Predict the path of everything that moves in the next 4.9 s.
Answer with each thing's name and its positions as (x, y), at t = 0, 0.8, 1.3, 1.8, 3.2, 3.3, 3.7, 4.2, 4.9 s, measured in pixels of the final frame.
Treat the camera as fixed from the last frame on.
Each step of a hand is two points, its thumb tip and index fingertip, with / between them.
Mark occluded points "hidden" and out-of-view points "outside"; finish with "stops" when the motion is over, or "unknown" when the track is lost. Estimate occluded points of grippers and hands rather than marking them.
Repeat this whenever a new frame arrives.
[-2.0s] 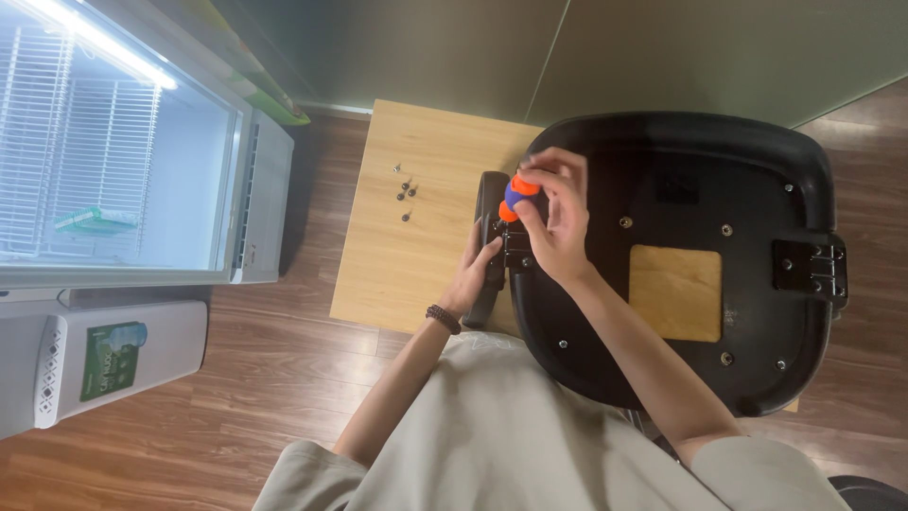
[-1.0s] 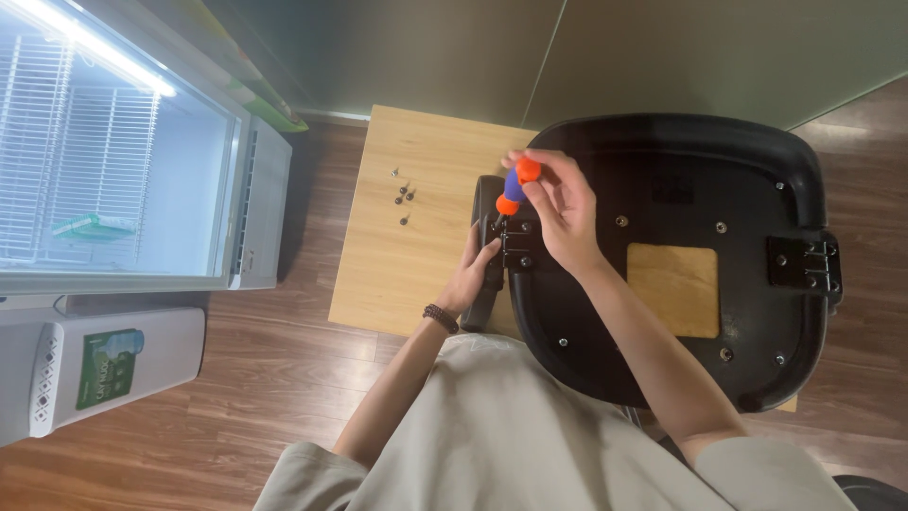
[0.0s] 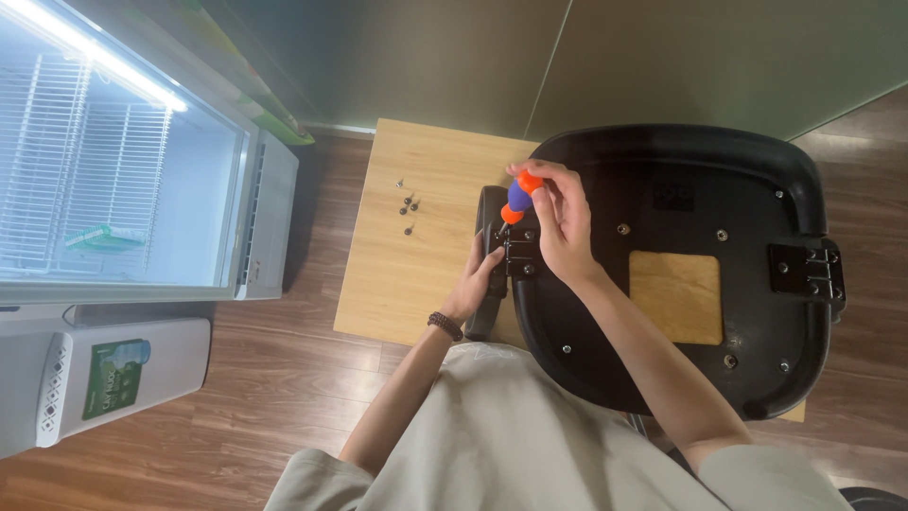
right hand: (534, 191)/(526, 172) (511, 213)/(518, 197) (522, 201)/(525, 176) (528, 196)/(521, 175) (532, 190)/(538, 170) (527, 196)/(539, 174) (533, 194)/(535, 171) (542, 188)/(538, 171) (535, 189)/(531, 167)

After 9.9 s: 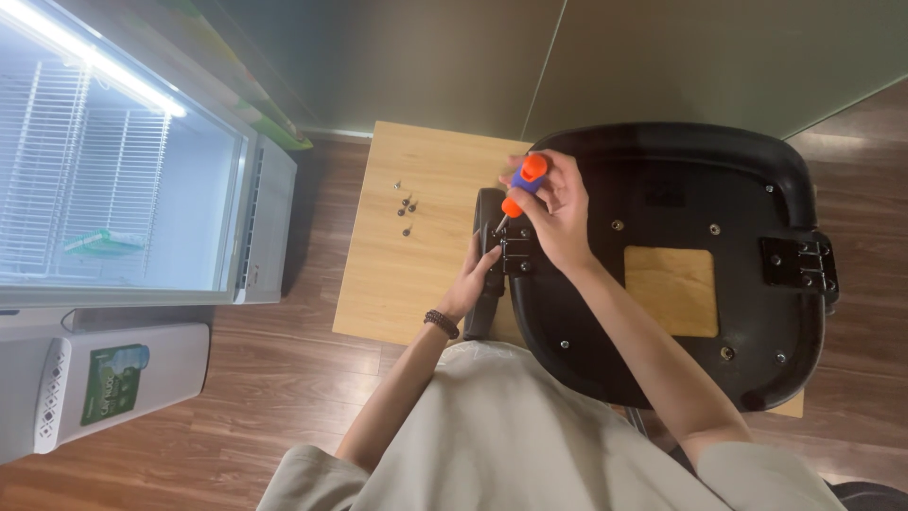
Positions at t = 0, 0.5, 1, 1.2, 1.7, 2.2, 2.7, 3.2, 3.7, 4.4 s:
orange and blue screwdriver: (521, 190) (526, 179) (529, 227) (525, 227) (523, 224) (518, 219) (519, 213) (540, 172) (534, 189) (503, 205)
left hand: (495, 250)/(484, 227) (498, 250)/(484, 228) (498, 248)/(493, 226) (498, 250)/(492, 225) (500, 250)/(492, 224) (503, 248)/(503, 228) (505, 250)/(495, 224) stops
right hand: (513, 195)/(531, 154) (543, 175)/(545, 128) (481, 234)/(500, 215) (486, 235)/(503, 216) (501, 237)/(500, 222) (502, 239)/(496, 230) (497, 240)/(492, 224) (526, 168)/(544, 159) (516, 186)/(540, 185) (487, 220)/(484, 178)

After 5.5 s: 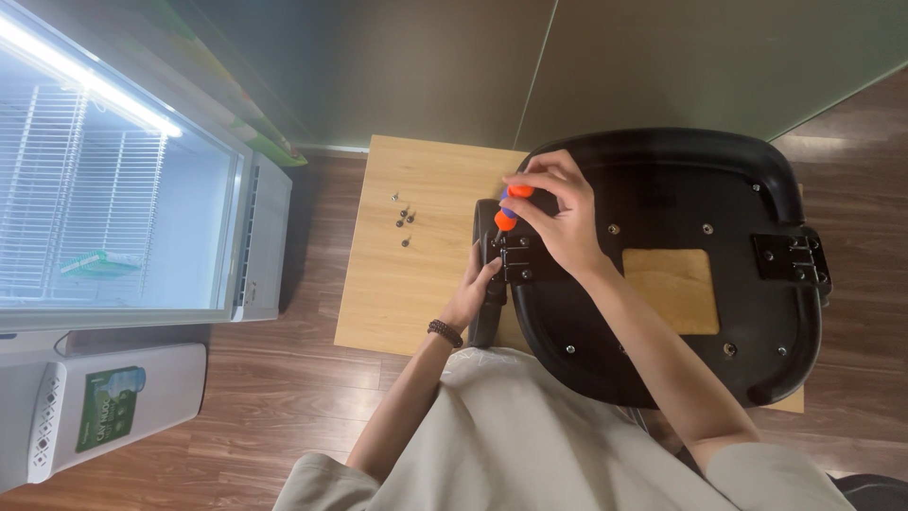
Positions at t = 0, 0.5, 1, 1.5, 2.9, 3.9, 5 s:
right hand: (510, 199)/(504, 178) (502, 208)/(502, 185) (507, 196)/(501, 180) (515, 185)/(520, 165) (505, 202)/(514, 176) stops

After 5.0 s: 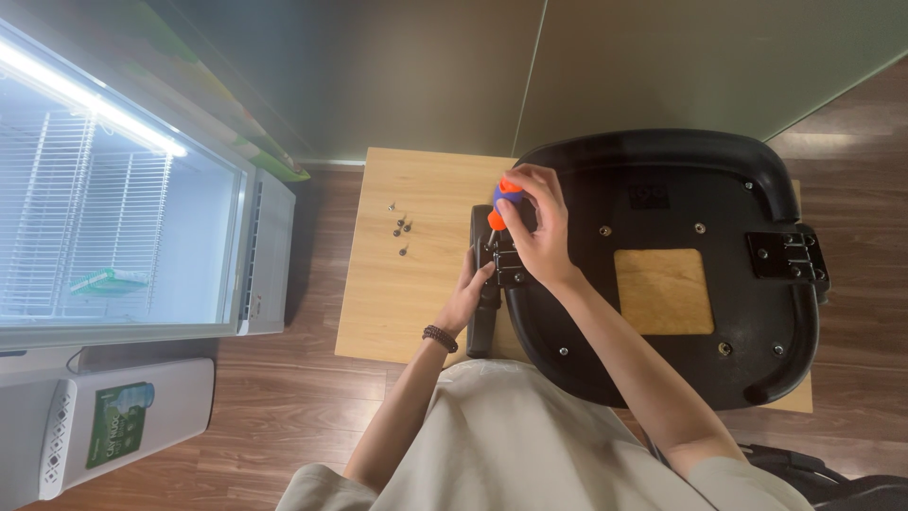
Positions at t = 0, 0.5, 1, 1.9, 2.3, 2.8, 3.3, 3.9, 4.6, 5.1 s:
orange and blue screwdriver: (504, 206) (495, 210) (507, 211) (520, 210) (520, 206) (500, 121) (556, 89) (540, 94) (499, 122) (471, 176)
left hand: (489, 265)/(480, 241) (490, 264)/(479, 242) (488, 265)/(480, 241) (492, 266)/(480, 242) (493, 266)/(477, 244) (489, 273)/(469, 248) (470, 298)/(446, 262) (467, 294)/(444, 268) (470, 290)/(449, 264) (474, 296)/(455, 267)
right hand: (498, 206)/(507, 179) (488, 216)/(507, 175) (500, 206)/(510, 182) (498, 205)/(511, 187) (499, 194)/(508, 188) (482, 143)/(479, 131) (545, 107)/(548, 102) (521, 118)/(529, 111) (470, 155)/(491, 152) (435, 205)/(435, 177)

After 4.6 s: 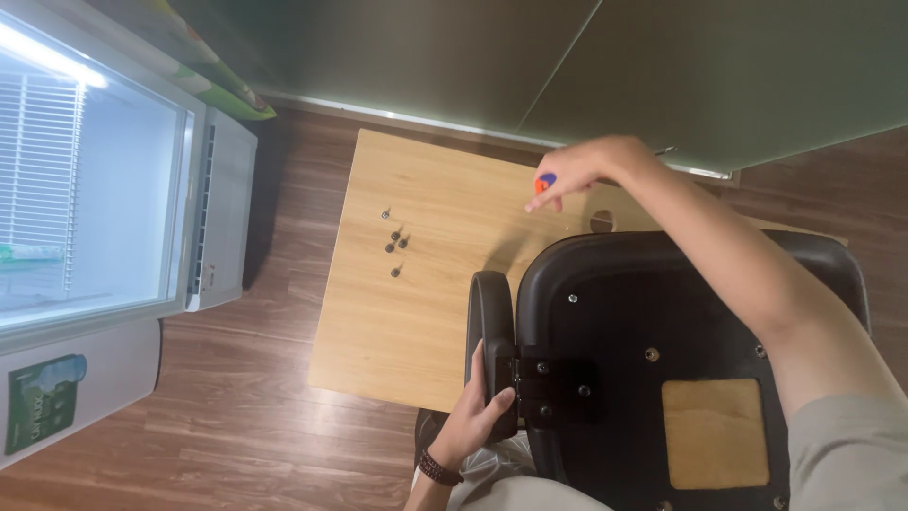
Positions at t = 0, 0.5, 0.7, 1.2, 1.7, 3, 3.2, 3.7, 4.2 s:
orange and blue screwdriver: (575, 175) (551, 278) (554, 329) (565, 375) (548, 396) (531, 428) (520, 454) (518, 453) (520, 436)
left hand: (514, 392)/(484, 338) (515, 395)/(491, 341) (513, 391)/(490, 341) (490, 370)/(469, 326) (477, 344)/(486, 326) (492, 335)/(498, 319) (489, 330)/(496, 309) (493, 331)/(495, 304) (487, 331)/(487, 301)
right hand: (531, 209)/(552, 204) (500, 307)/(502, 266) (507, 338)/(491, 310) (583, 334)/(574, 350) (541, 372)/(547, 379) (535, 447)/(527, 405) (515, 470)/(498, 442) (516, 448)/(506, 428) (509, 442)/(509, 432)

